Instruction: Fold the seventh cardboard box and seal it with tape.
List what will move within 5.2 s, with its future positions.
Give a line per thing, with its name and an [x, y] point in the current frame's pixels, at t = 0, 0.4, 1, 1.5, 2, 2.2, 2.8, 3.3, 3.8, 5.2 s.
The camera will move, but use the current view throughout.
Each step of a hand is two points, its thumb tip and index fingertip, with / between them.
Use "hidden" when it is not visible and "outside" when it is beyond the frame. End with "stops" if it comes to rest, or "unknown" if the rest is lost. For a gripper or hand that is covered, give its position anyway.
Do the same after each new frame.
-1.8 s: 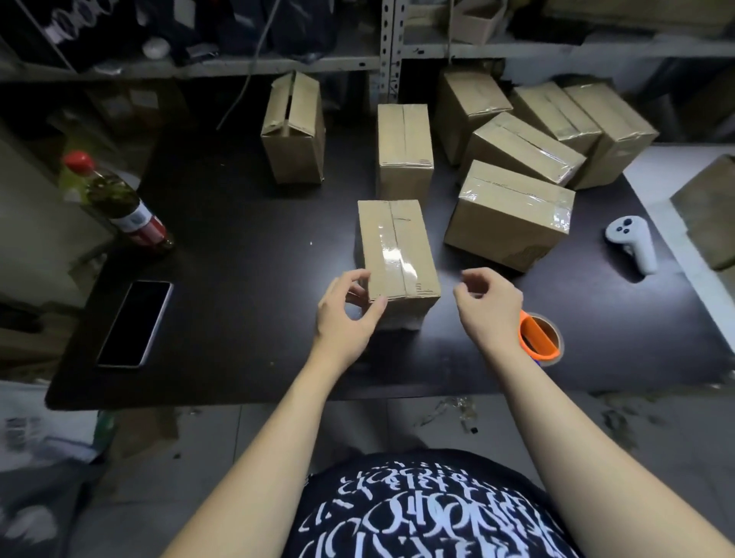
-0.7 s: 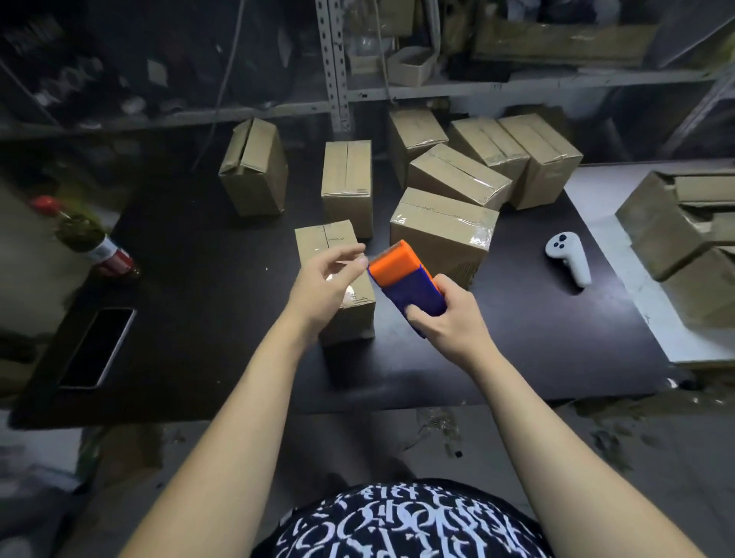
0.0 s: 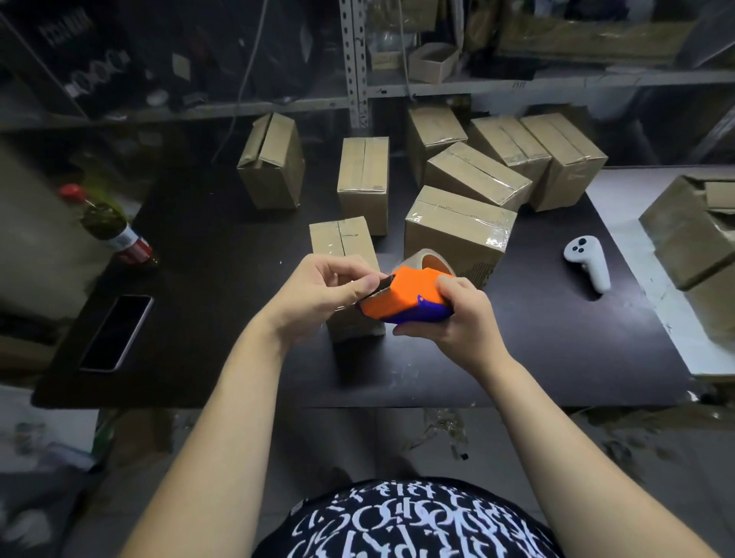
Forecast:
orange and blue tape dispenser: [410, 295] [402, 297] [395, 303] [408, 309] [446, 333] [443, 315] [436, 304] [441, 313] [421, 306] [421, 306]
left hand: [376, 277]/[387, 283] [364, 282]/[367, 287] [355, 262]/[355, 264] [361, 273]/[334, 217] [315, 236]/[315, 238] [340, 251]/[339, 252] [361, 273]/[358, 270] [351, 249]/[344, 249] [351, 266]/[335, 271] [303, 302]/[301, 309]
right hand: [393, 332]/[438, 312] [387, 332]/[430, 308] [387, 333]/[418, 316] [400, 336]/[432, 327] [438, 351]/[468, 354] [438, 329]/[463, 341] [426, 310]/[451, 334] [428, 332]/[450, 331] [352, 311]/[354, 295] [411, 283]/[412, 296]

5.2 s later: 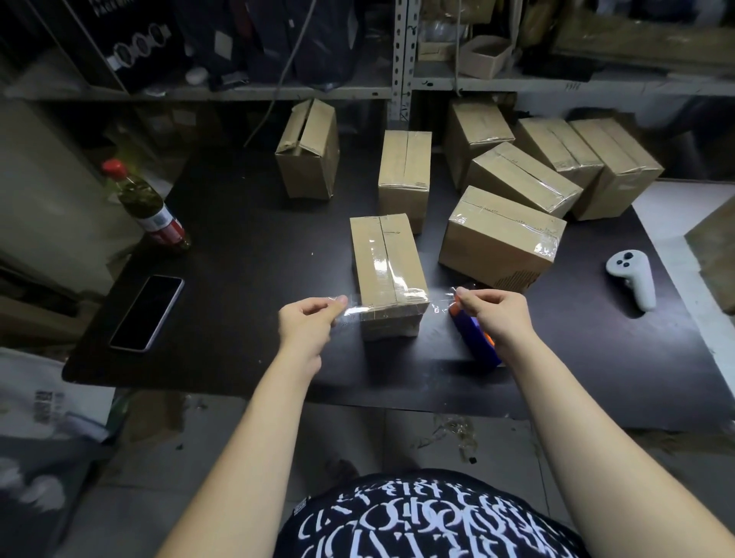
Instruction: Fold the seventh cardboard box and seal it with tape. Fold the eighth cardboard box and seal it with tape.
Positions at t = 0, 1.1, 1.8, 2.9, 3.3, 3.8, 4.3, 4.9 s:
brown cardboard box: [388, 272] [388, 272] [388, 272] [384, 267] [387, 267] [387, 262] [378, 249] [375, 203]
left hand: [344, 298]/[341, 305] [355, 321]/[358, 311] [369, 325]/[363, 321] [361, 310]/[365, 310] [386, 310]/[367, 317] [380, 310]/[384, 286] [376, 282]/[393, 259] [358, 233]/[357, 216]
right hand: [455, 287]/[455, 301] [427, 310]/[426, 306] [416, 321]/[427, 315] [421, 304]/[419, 304] [407, 302]/[422, 303] [410, 306]/[424, 293] [407, 283]/[402, 262] [398, 229]/[397, 209]

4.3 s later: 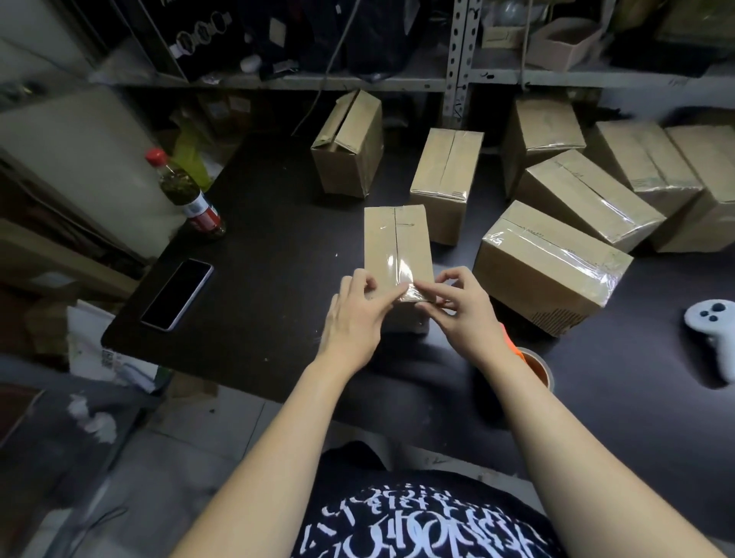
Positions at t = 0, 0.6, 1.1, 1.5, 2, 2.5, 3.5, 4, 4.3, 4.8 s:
brown cardboard box: [397, 262] [404, 210] stops
brown cardboard box: [348, 143] [348, 143] [348, 143] [348, 140] [336, 183] [342, 279] [396, 342] stops
orange and blue tape dispenser: [525, 364] [525, 364] [525, 364] [525, 364] [525, 364] [525, 364] [525, 364] [525, 364] [515, 358] [523, 326]
left hand: [384, 302]/[405, 279] [378, 243]/[379, 224] [292, 141]/[292, 138] [319, 138]/[317, 137] [309, 193]/[305, 186] [328, 311]/[318, 301] [335, 318]/[333, 325] [346, 316]/[352, 298] [358, 318]/[352, 300] [361, 321]/[347, 286]
right hand: [420, 306]/[417, 283] [422, 243]/[425, 220] [343, 157]/[355, 134] [334, 145]/[360, 140] [325, 198]/[341, 192] [357, 315]/[366, 290] [435, 352]/[433, 321] [441, 342]/[442, 320] [475, 375]/[492, 362] [493, 359]/[519, 358]

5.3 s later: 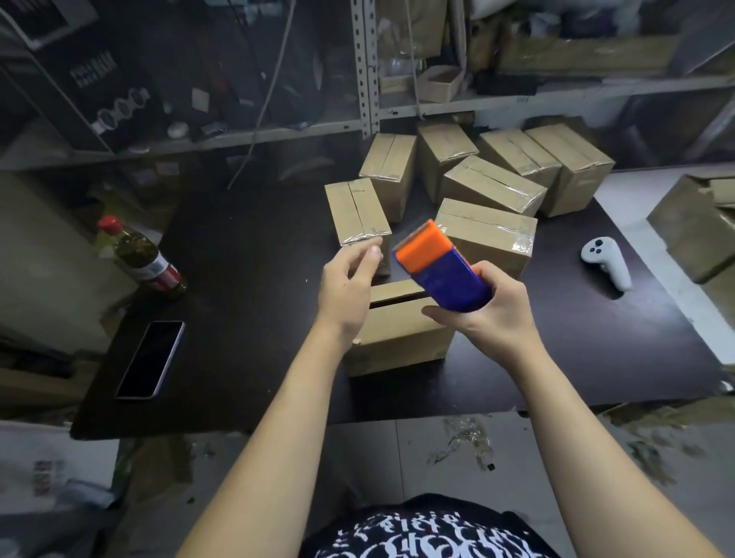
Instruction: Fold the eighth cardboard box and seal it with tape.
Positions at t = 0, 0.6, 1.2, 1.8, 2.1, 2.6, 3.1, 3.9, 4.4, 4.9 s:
brown cardboard box: [397, 328] [397, 328] [397, 328] [397, 328] [397, 328] [397, 328] [397, 328] [400, 319] [419, 303] [427, 294]
orange and blue tape dispenser: [442, 269] [408, 290] [432, 296] [428, 286] [429, 274] [416, 279] [414, 286] [415, 285] [431, 282] [493, 300]
left hand: [372, 248]/[381, 239] [366, 251]/[374, 256] [319, 240]/[327, 239] [328, 297]/[310, 269] [346, 315]/[314, 266] [350, 322]/[312, 288] [315, 318]/[316, 318] [344, 296]/[343, 293] [371, 267]/[366, 267] [378, 269]/[373, 267]
right hand: [426, 312]/[454, 289] [402, 328]/[425, 275] [440, 328]/[443, 287] [420, 309]/[446, 265] [434, 294]/[440, 252] [410, 272]/[421, 254] [406, 282]/[416, 258] [415, 275]/[421, 256] [436, 272]/[438, 252] [503, 295]/[506, 276]

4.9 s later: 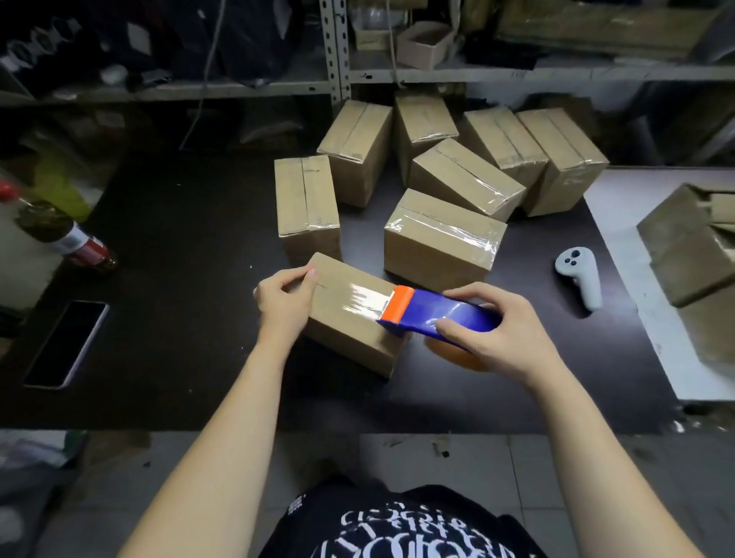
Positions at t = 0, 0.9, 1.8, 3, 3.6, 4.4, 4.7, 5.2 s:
brown cardboard box: [356, 313] [360, 308] [372, 308] [362, 311] [354, 325] [368, 341] stops
orange and blue tape dispenser: [440, 319] [442, 337] [479, 370] [470, 339] [444, 299] [416, 311] [409, 320] [410, 328]
left hand: [313, 271]/[310, 268] [353, 280]/[324, 259] [364, 286]/[324, 261] [314, 288]/[304, 278] [311, 333]/[300, 328] [354, 260]/[365, 273] [367, 271]/[376, 278] [371, 276]/[374, 278]
right hand: [439, 326]/[446, 302] [442, 338]/[475, 358] [488, 379]/[523, 392] [470, 335]/[495, 370] [441, 307]/[445, 317] [411, 324]/[434, 327] [407, 340]/[429, 328] [409, 350]/[431, 343]

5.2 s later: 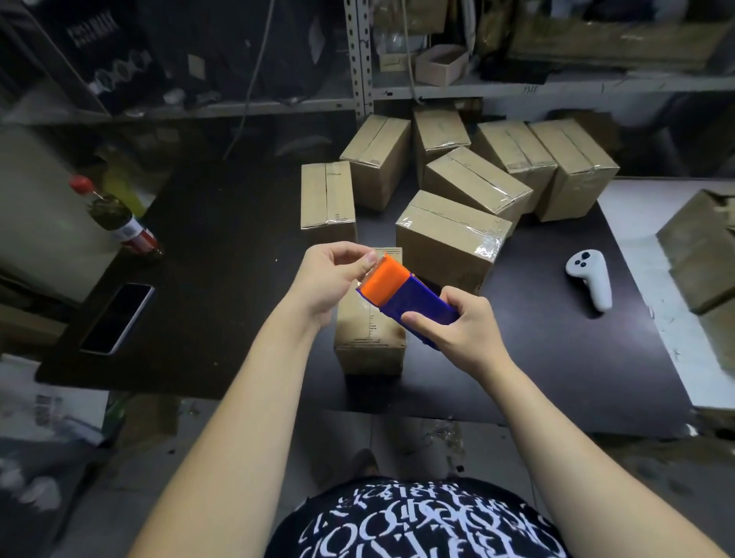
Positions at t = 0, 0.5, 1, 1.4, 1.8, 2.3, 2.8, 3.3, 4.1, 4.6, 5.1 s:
brown cardboard box: [370, 321] [370, 321] [370, 321] [370, 321] [370, 321] [370, 321] [370, 321] [370, 321] [370, 321] [367, 305] [371, 303]
orange and blue tape dispenser: [405, 297] [448, 318] [476, 317] [451, 323] [439, 326] stops
left hand: [374, 253]/[378, 256] [353, 215]/[358, 213] [406, 248]/[408, 247] [393, 268]/[395, 263] [369, 283]/[374, 277] [334, 320]/[334, 315] [327, 332]/[327, 330] [329, 336]/[328, 337] [321, 343]/[326, 323] [335, 357]/[349, 342] [348, 347]/[350, 348]
right hand: [404, 317]/[426, 314] [442, 330]/[469, 345] [474, 310]/[493, 343] [458, 315]/[463, 330] [413, 302]/[409, 322] [420, 320]/[419, 338] [415, 325]/[411, 347] [410, 329]/[406, 350] [400, 343]/[407, 346] [404, 356]/[403, 334] [406, 349]/[406, 343]

